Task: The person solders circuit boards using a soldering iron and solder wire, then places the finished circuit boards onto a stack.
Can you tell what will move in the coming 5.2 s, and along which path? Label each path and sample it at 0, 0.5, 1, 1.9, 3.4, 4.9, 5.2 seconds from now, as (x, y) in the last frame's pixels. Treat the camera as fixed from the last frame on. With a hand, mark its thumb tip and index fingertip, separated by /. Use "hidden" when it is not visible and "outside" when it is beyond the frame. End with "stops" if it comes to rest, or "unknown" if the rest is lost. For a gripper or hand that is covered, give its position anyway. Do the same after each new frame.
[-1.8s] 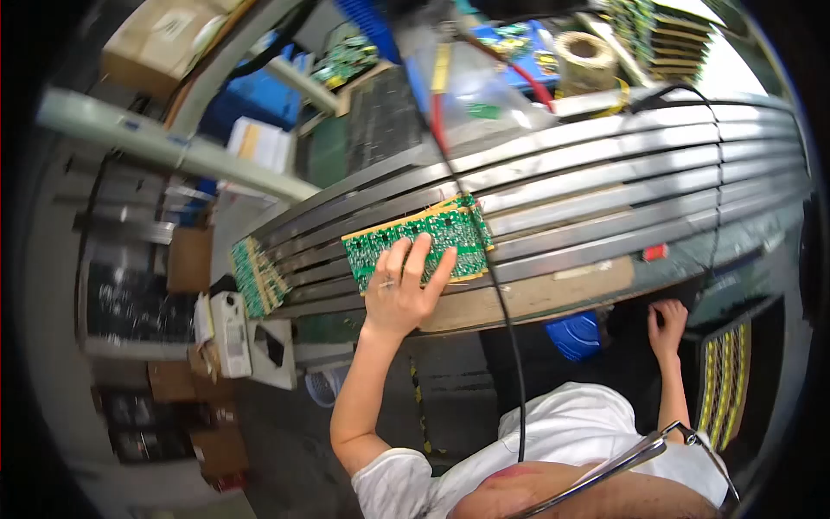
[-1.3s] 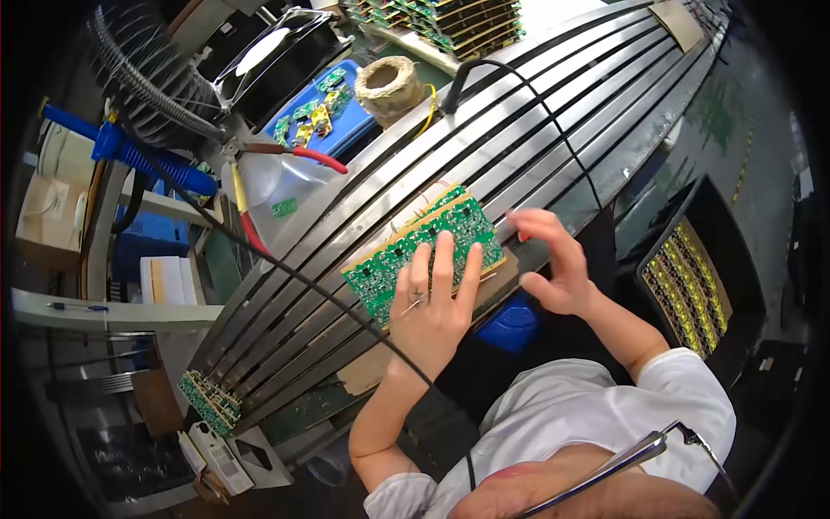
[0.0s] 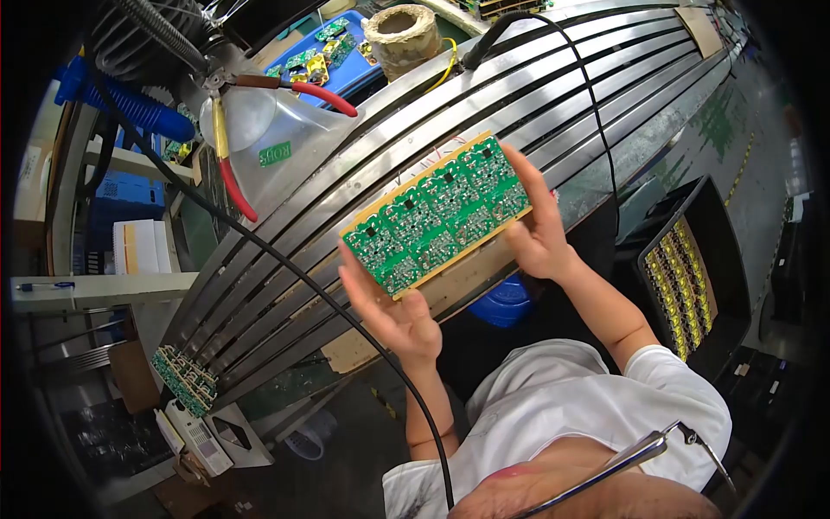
green circuit board panel: (437, 215) (436, 213) (436, 213) (436, 213) (436, 213) (451, 206) (459, 201)
black soldering iron: (480, 48) (481, 39) (588, 127) (576, 239) (584, 217) (565, 105) (565, 107)
thin solder wire: hidden hidden (311, 345) (523, 285) (414, 261) (474, 251) (501, 224)
left hand: (400, 291)/(338, 260) (354, 336)/(353, 338) (317, 353)/(313, 352) (502, 294)/(502, 291) (394, 277)/(396, 273) (457, 265)/(461, 261) (488, 242)/(490, 242)
right hand: (502, 222)/(506, 145) (478, 28)/(481, 41) (623, 147)/(600, 110) (613, 269)/(586, 230) (613, 249)/(599, 208) (586, 108)/(570, 92) (589, 111)/(573, 94)

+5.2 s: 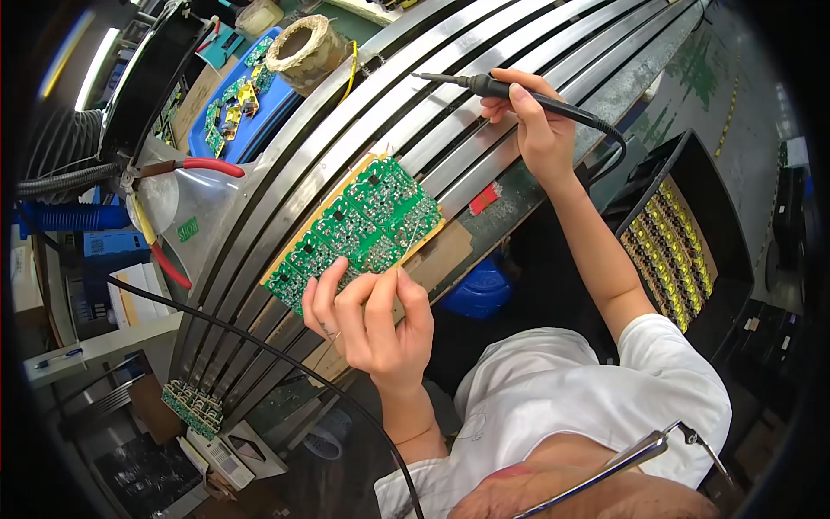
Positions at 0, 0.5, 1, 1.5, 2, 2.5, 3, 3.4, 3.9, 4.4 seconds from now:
green circuit board panel: (354, 237) (354, 231) (339, 251) (326, 265) outside outside outside outside hidden hidden
black soldering iron: (490, 87) (486, 86) (469, 87) (310, 196) outside hidden hidden outside (383, 279) (394, 291)
thin solder wire: (406, 250) (379, 229) (254, 292) hidden hidden hidden hidden hidden (324, 298) (321, 316)
left hand: (395, 272)/(394, 274) (365, 254)/(361, 253) (265, 317)/(261, 315) (256, 308)/(259, 298) (259, 301)/(271, 295) (266, 292)/(272, 286) (264, 291)/(272, 288) (274, 292)/(275, 288) (313, 319)/(310, 318) (312, 333)/(311, 335)
right hand: (511, 89)/(490, 73) (507, 92)/(486, 74) (435, 196)/(459, 142) (367, 275)/(319, 266) (455, 29)/outside unknown

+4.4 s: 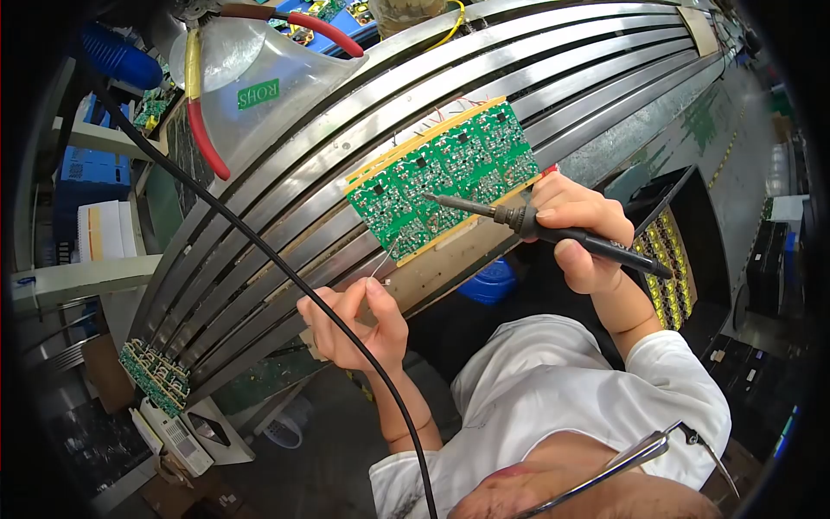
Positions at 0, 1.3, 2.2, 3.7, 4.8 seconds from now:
green circuit board panel: (445, 183) (445, 183) (450, 171) (458, 172) (490, 152)
black soldering iron: (529, 222) (571, 198) (594, 173) (571, 211) (624, 168)
thin solder wire: (383, 261) (435, 225) (459, 195) (464, 217) (508, 178)
left hand: (365, 280)/(364, 283) (426, 241)/(425, 242) (444, 221)/(444, 220) (450, 240)/(448, 239) (492, 200)/(497, 199)
right hand: (550, 251)/(537, 219) (598, 219)/(575, 192) (618, 192)/(598, 163) (580, 235)/(572, 206) (642, 190)/(629, 164)

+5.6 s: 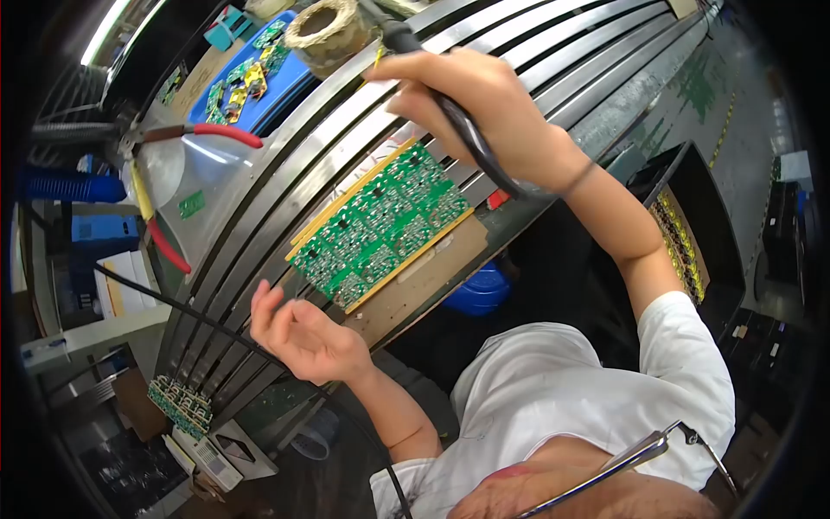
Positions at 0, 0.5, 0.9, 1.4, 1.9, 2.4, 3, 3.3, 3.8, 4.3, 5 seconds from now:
green circuit board panel: (380, 226) (357, 250) (487, 84) outside outside outside hidden hidden hidden hidden hidden
black soldering iron: (405, 45) (357, 176) outside hidden hidden hidden (484, 159) (418, 261) (414, 261) (457, 239) (458, 214)
thin solder wire: hidden hidden hidden hidden hidden hidden (324, 275) (328, 291) (326, 301) (360, 300) (375, 282)
left hand: (298, 300)/(297, 301) (268, 294)/(269, 283) (271, 291)/(274, 281) (275, 286)/(282, 277) (281, 285)/(284, 275) (290, 280)/(290, 276) (317, 301)/(316, 300) (318, 314)/(319, 317) (317, 325)/(319, 328) (351, 321)/(352, 324) (366, 304)/(362, 305)
right hand: (386, 122)/(383, 90) (401, 266)/(359, 235) (533, 124)/(504, 7) unknown

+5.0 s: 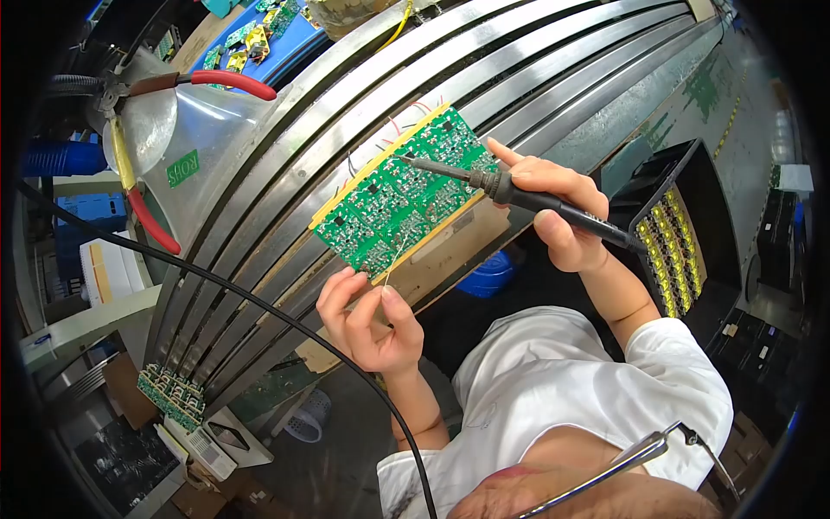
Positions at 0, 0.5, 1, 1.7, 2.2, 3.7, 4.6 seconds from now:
green circuit board panel: (405, 195) (406, 191) (391, 209) (370, 224) (370, 225) (370, 220) (412, 193)
black soldering iron: (503, 189) (551, 138) (495, 175) (520, 179) (523, 192) (525, 172) (567, 118)
thin solder wire: (394, 262) (412, 236) (451, 249) (386, 266) (408, 273) (356, 249) (384, 258)
left hand: (384, 287)/(379, 288) (398, 261)/(394, 263) (430, 279)/(428, 280) (378, 295)/(376, 298) (401, 293)/(399, 297) (351, 276)/(351, 281) (374, 278)/(374, 272)
right hand: (542, 221)/(512, 177) (575, 168)/(555, 128) (505, 219)/(497, 173) (555, 196)/(528, 158) (558, 215)/(529, 183) (563, 194)/(530, 159) (508, 205)/(548, 152)

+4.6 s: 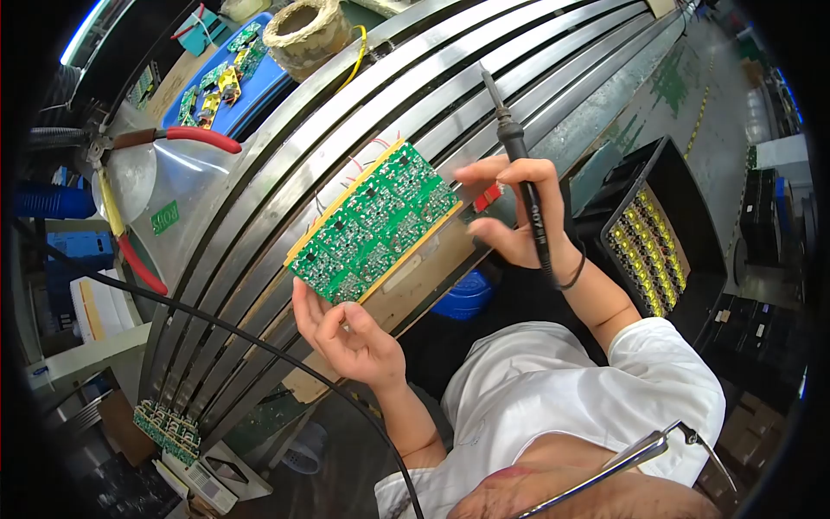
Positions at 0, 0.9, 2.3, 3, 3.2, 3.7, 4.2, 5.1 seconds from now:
green circuit board panel: (375, 227) (377, 227) hidden hidden outside outside outside outside
black soldering iron: (514, 140) (481, 158) hidden hidden hidden hidden hidden hidden
thin solder wire: (353, 291) (333, 305) hidden hidden hidden hidden hidden hidden
left hand: (345, 309)/(345, 304) (332, 315)/(330, 314) (297, 305)/(299, 304) stops
right hand: (464, 231)/(497, 176) (414, 260)/(450, 206) unknown

